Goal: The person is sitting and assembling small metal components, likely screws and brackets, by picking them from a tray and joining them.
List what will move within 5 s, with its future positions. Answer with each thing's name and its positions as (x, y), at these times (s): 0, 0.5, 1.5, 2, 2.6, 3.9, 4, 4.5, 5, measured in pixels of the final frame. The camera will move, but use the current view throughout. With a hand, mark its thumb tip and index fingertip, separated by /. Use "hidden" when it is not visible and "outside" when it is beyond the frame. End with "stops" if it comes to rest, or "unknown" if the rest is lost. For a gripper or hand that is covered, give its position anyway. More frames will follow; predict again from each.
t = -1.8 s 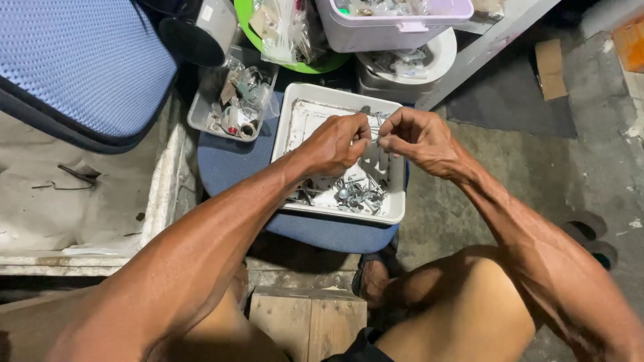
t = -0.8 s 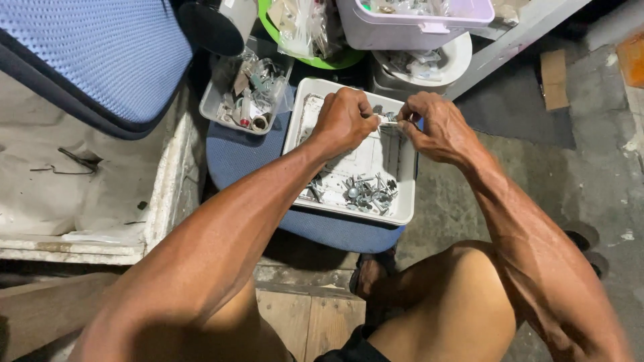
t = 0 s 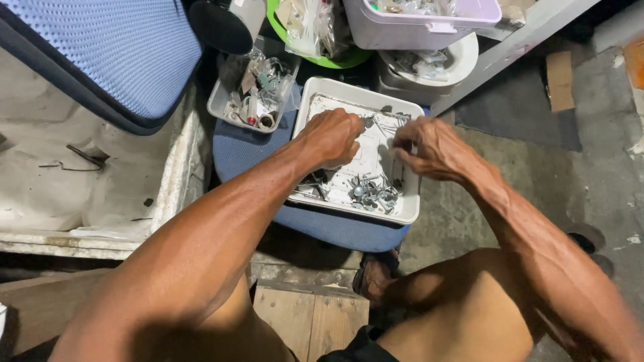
roofing nail: hidden (381, 155) (379, 135) (395, 128) (379, 122) hidden hidden hidden hidden
roofing nail: hidden hidden hidden hidden hidden (397, 149) (396, 147) (401, 129) (387, 130)
left hand: (351, 147)/(344, 150) (365, 160)/(359, 158) (377, 137)/(382, 140) (386, 125)/(388, 124) (348, 134)/(353, 120) (398, 134)/(395, 133) (399, 131)/(397, 132) (398, 123)/(389, 116) (393, 123)/(384, 129)
right hand: (399, 155)/(395, 157) (393, 169)/(390, 161) (383, 137)/(382, 127) (396, 130)/(393, 120) (391, 133)/(385, 131) (403, 137)/(400, 132) (404, 134)/(404, 127) (407, 126)/(405, 129) (388, 133)/(388, 114)

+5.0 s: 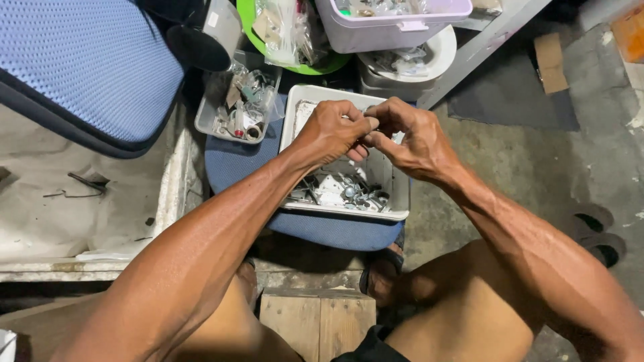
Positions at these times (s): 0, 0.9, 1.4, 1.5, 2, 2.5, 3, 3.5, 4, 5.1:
roofing nail: (368, 131) (386, 134) hidden hidden hidden hidden hidden hidden hidden hidden
roofing nail: hidden hidden hidden hidden (359, 147) (357, 133) (369, 118) (383, 123) hidden hidden
left hand: (373, 124)/(367, 130) (356, 147)/(357, 140) (344, 179)/(343, 181) (339, 177)/(337, 180) (348, 155)/(345, 154) (352, 130)/(350, 132) (324, 104)/(319, 109) (353, 154)/(354, 145) (338, 187)/(339, 181) (341, 150)/(335, 152)
right hand: (369, 134)/(367, 115) (395, 138)/(394, 134) (367, 172)/(365, 170) (362, 174)/(361, 167) (375, 146)/(367, 145) (362, 144)/(359, 121) (361, 128)/(366, 101) (389, 138)/(391, 137) (393, 149)/(395, 145) (371, 139)/(374, 141)

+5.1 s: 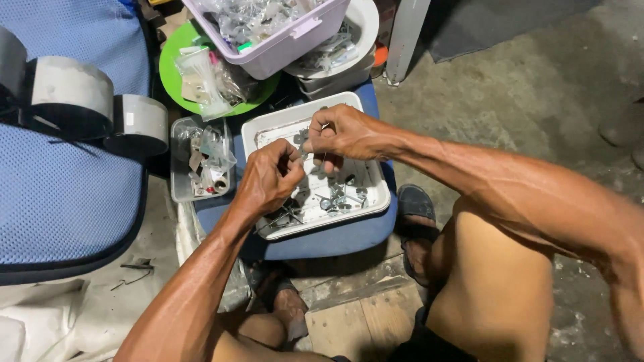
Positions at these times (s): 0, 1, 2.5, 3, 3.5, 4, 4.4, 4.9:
roofing nail: (304, 152) (316, 139) hidden hidden hidden hidden hidden hidden
roofing nail: hidden hidden (327, 168) (326, 146) (312, 144) (325, 146) hidden hidden
left hand: (297, 164)/(294, 168) (303, 155)/(299, 157) (317, 173)/(318, 160) (305, 157)/(310, 163) (307, 149)/(306, 139) (309, 147)/(307, 145) (309, 166)/(308, 157) (309, 174)/(308, 167)
right hand: (307, 148)/(314, 147) (319, 145)/(325, 140) (339, 173)/(338, 173) (330, 142)/(324, 136) (317, 141)/(317, 139) (341, 143)/(340, 141) (340, 155)/(341, 152) (349, 176)/(340, 173)

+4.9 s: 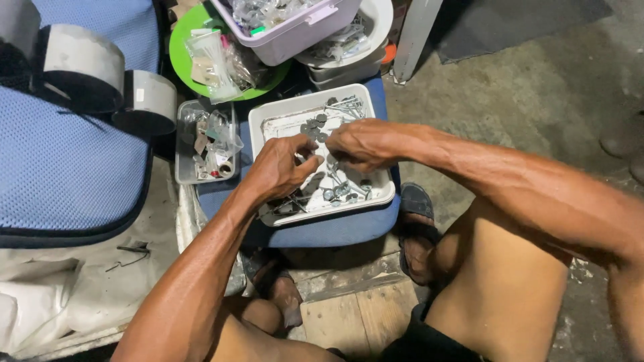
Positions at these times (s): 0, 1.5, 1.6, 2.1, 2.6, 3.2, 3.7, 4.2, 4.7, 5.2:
roofing nail: hidden hidden hidden hidden hidden (334, 150) (318, 149) (329, 135) hidden hidden
left hand: (318, 161)/(316, 154) (280, 133)/(279, 133) (291, 137)/(285, 135) (316, 167)/(316, 159) (318, 187)/(327, 145) (320, 157)/(314, 157) (318, 159)/(315, 138) (330, 140)/(320, 138) (319, 154)/(312, 120) (309, 167)/(294, 183)
right hand: (356, 167)/(347, 163) (324, 135)/(317, 119) (313, 133)/(306, 112) (357, 131)/(356, 131) (346, 178)/(342, 178) (337, 149)/(335, 144) (321, 142)/(322, 142) (333, 138)/(339, 135) (348, 152)/(332, 117) (333, 200)/(311, 161)

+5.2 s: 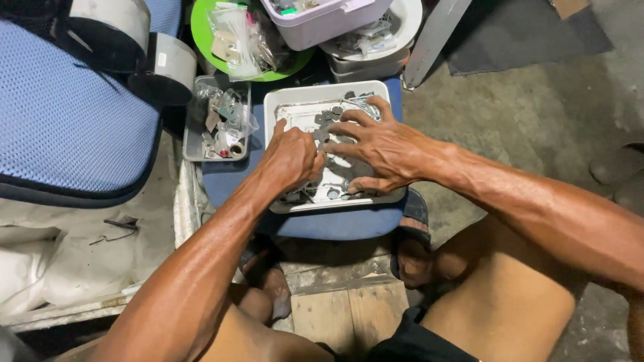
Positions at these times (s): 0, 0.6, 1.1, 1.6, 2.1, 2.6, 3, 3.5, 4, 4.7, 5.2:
roofing nail: hidden hidden (349, 141) (343, 134) (339, 134) (319, 131) (334, 130) hidden hidden hidden hidden
roofing nail: hidden hidden hidden (377, 178) (377, 178) (377, 178) (377, 178) (377, 178) (377, 176) (378, 173) (370, 131)
left hand: (320, 158)/(303, 172) (323, 163)/(328, 121) (351, 142)/(344, 140) (340, 143)/(335, 139) (331, 143)/(333, 115) (306, 140)/(315, 134) (329, 140)/(333, 135) (327, 148)/(325, 129) (314, 148)/(320, 140) (353, 158)/(351, 156) (350, 141)/(353, 144)
right hand: (346, 191)/(327, 150) (354, 167)/(354, 165) (356, 140)/(358, 134) (351, 127)/(343, 120) (345, 138)/(334, 127) (340, 121)/(335, 105) (340, 124)/(341, 127) (363, 134)/(366, 137) (388, 180)/(383, 179) (384, 180)/(384, 174) (372, 133)/(366, 123)

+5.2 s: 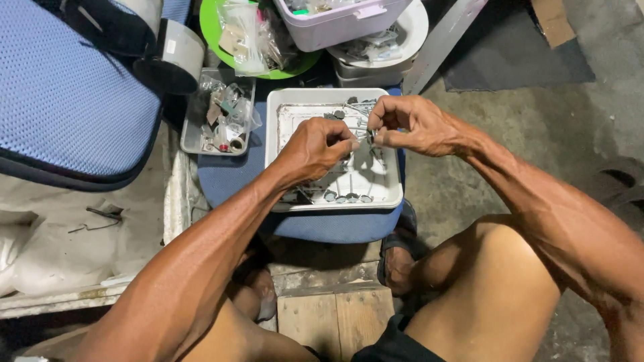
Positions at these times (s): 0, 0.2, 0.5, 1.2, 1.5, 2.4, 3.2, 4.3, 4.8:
roofing nail: (371, 138) (360, 146) (344, 135) (363, 127) (374, 127) (344, 129) (376, 129) hidden hidden
roofing nail: hidden hidden hidden (367, 195) (367, 195) (367, 195) (367, 195) (365, 190) (367, 139)
left hand: (351, 146)/(354, 149) (345, 147)/(348, 154) (337, 137)/(340, 144) (368, 129)/(355, 129) (375, 133)/(364, 131) (314, 136)/(317, 141) (324, 139)/(330, 139) (336, 150)/(334, 150) (355, 134)/(356, 131)
right hand: (374, 139)/(368, 129) (368, 145)/(365, 139) (346, 141)/(345, 135) (370, 130)/(367, 124) (374, 130)/(375, 129) (350, 132)/(347, 130) (379, 132)/(386, 132) (384, 190)/(372, 181) (379, 139)/(381, 136)

